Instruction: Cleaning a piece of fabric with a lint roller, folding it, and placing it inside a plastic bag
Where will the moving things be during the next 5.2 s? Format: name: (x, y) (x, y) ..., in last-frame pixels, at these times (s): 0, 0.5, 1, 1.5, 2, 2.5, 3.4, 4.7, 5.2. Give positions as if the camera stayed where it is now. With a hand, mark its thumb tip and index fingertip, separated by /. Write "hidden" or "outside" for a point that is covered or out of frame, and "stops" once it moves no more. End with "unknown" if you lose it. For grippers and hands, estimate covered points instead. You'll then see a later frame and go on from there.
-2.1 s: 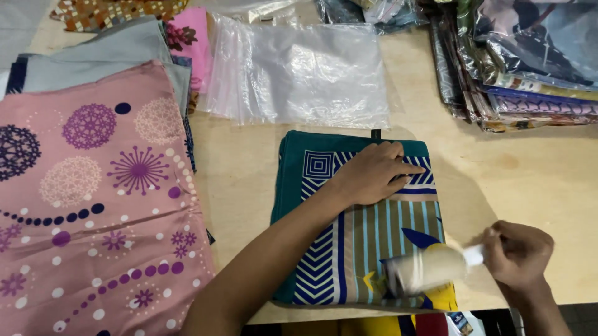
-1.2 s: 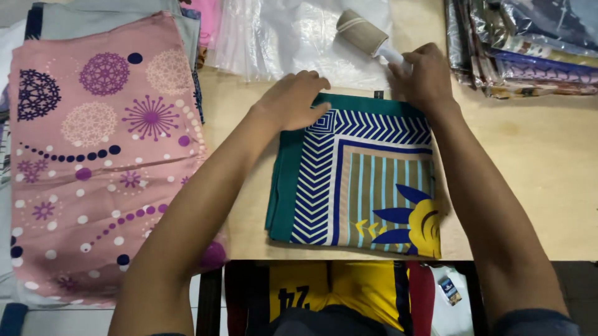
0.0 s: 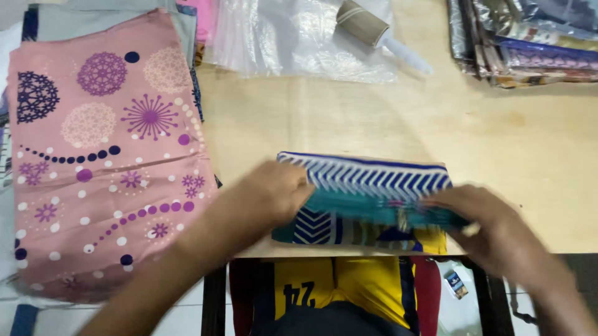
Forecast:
teal chevron-patterned fabric: (363, 199) (359, 203) (359, 204) (358, 204) (360, 209) (353, 187) (337, 176) (328, 178) (330, 176)
left hand: (293, 190)/(298, 193) (287, 231)/(298, 219) (286, 229)/(297, 220) (286, 242)/(301, 219) (320, 171)/(313, 165) (303, 180)/(295, 148) (422, 168)/(414, 163) (410, 139)/(408, 125) (422, 162)/(417, 152)
right hand: (447, 230)/(425, 200) (425, 246)/(409, 224) (425, 244)/(414, 219) (417, 254)/(416, 224) (425, 187)/(430, 174) (403, 132)/(409, 119) (440, 175)/(430, 166) (397, 178)/(408, 176) (399, 177)/(394, 174)

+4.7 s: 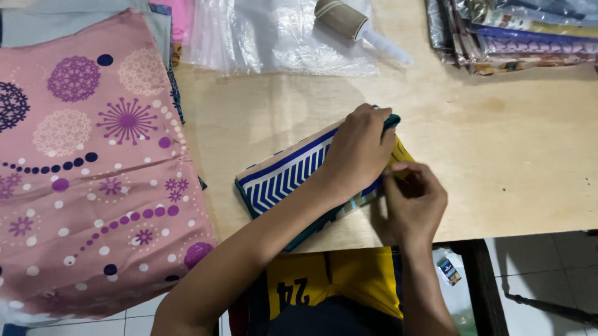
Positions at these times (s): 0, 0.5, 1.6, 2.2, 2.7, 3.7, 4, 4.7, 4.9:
lint roller with white handle: (359, 30) (359, 30) (419, 15) (389, 17) stops
teal chevron-patterned fabric: (313, 173) (316, 171) (342, 168) (326, 176) (321, 176) (319, 175) (316, 176) (325, 175) (323, 172)
clear plastic zip bag: hidden hidden hidden (293, 21) (290, 15) (289, 25) (275, 28) (286, 41) (288, 41)
left hand: (392, 128)/(390, 115) (405, 151)/(400, 142) (409, 55)/(416, 57) (231, 31)/(213, 32) outside (211, 22)/(241, 19) (212, 29)/(239, 31) (208, 48)/(222, 37) (208, 51)/(224, 29)
right hand: (381, 168)/(393, 166) (383, 168)/(379, 165) (378, 159)/(388, 185) (382, 154)/(384, 183) (374, 144)/(369, 151) (348, 146)/(372, 139) (342, 162)/(373, 141) (351, 136)/(373, 138) (337, 141)/(370, 136)

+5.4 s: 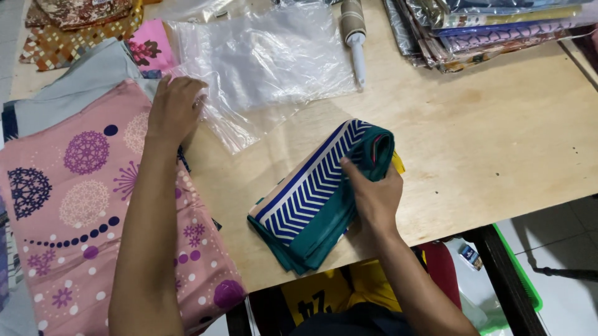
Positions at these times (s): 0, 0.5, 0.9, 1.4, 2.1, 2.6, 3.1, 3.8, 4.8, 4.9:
teal chevron-patterned fabric: (322, 194) (321, 195) (319, 194) (323, 201) (339, 194) (425, 39) (407, 143) (402, 175) (446, 184) (449, 184)
left hand: (207, 98)/(207, 87) (205, 97)/(206, 84) (201, 102)/(209, 82) (370, 158)/(366, 102) (385, 119)/(379, 75) (389, 54)/outside (408, 103)/outside (337, 122)/(323, 14) (425, 204)/(459, 157) (413, 209)/(462, 157)
right hand: (335, 155)/(361, 153) (332, 156)/(356, 159) (329, 170)/(374, 153) (351, 173)/(362, 158) (393, 150)/(384, 130) (416, 59)/(434, 29) (414, 98)/(417, 69) (442, 137)/(446, 122) (454, 192)/(463, 170) (465, 192)/(463, 175)

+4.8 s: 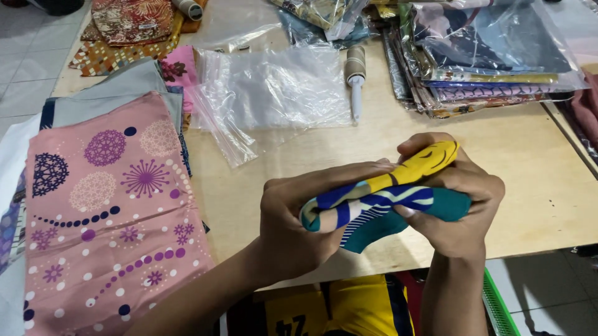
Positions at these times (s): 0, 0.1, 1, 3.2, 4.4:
teal chevron-patterned fabric: (383, 196) (386, 196) (396, 211) (486, 263) (328, 222)
clear plastic zip bag: (266, 101) (266, 101) (266, 101) (280, 133) (311, 120)
left hand: (361, 207)/(380, 169) (353, 212)/(382, 170) (366, 224)/(398, 182) (267, 167)/(280, 151) (273, 173)/(299, 129)
right hand: (395, 206)/(406, 190) (402, 207)/(406, 195) (403, 217)/(417, 204) (533, 231)/(535, 229) (311, 167)/(323, 180)

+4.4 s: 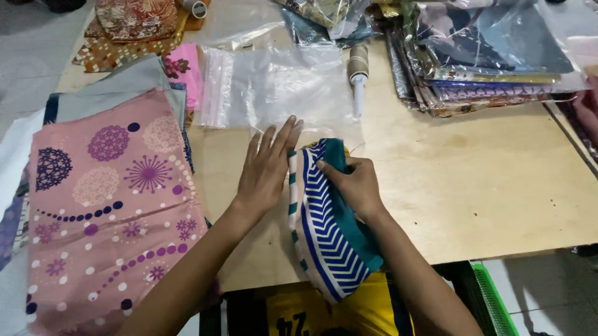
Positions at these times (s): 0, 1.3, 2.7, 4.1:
teal chevron-patterned fabric: (329, 219) (316, 171) (323, 171) (311, 159)
clear plastic zip bag: (313, 117) (310, 114) (309, 183) (313, 189)
left hand: (274, 170)/(301, 126) (295, 167)/(303, 176) (350, 259)/(344, 249) (338, 238)/(349, 229)
right hand: (313, 165)/(324, 178) (293, 111)/(305, 119) (289, 123)/(277, 129) (284, 169)/(276, 152)

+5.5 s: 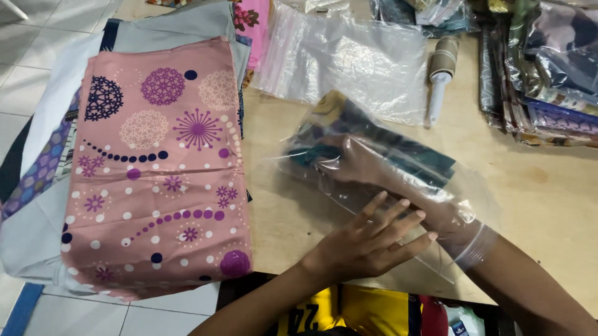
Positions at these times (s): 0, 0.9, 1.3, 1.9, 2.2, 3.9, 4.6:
teal chevron-patterned fabric: (366, 149) (354, 163) (350, 168) (351, 169) (350, 169) (354, 176) (346, 189)
clear plastic zip bag: (383, 187) (374, 197) (370, 197) (373, 199) (375, 199) (369, 205) (367, 209)
left hand: (412, 253)/(432, 236) (399, 276)/(409, 268) (391, 270)/(397, 269) (389, 278)/(398, 270) (387, 281)/(398, 269) (387, 290)/(394, 283) (389, 300)/(386, 295)
right hand: (320, 163)/(312, 146) (303, 187)/(290, 168) (354, 179)/(359, 169) (352, 225)/(339, 184) (343, 195)/(342, 187) (364, 235)/(351, 215) (356, 188)/(344, 168)

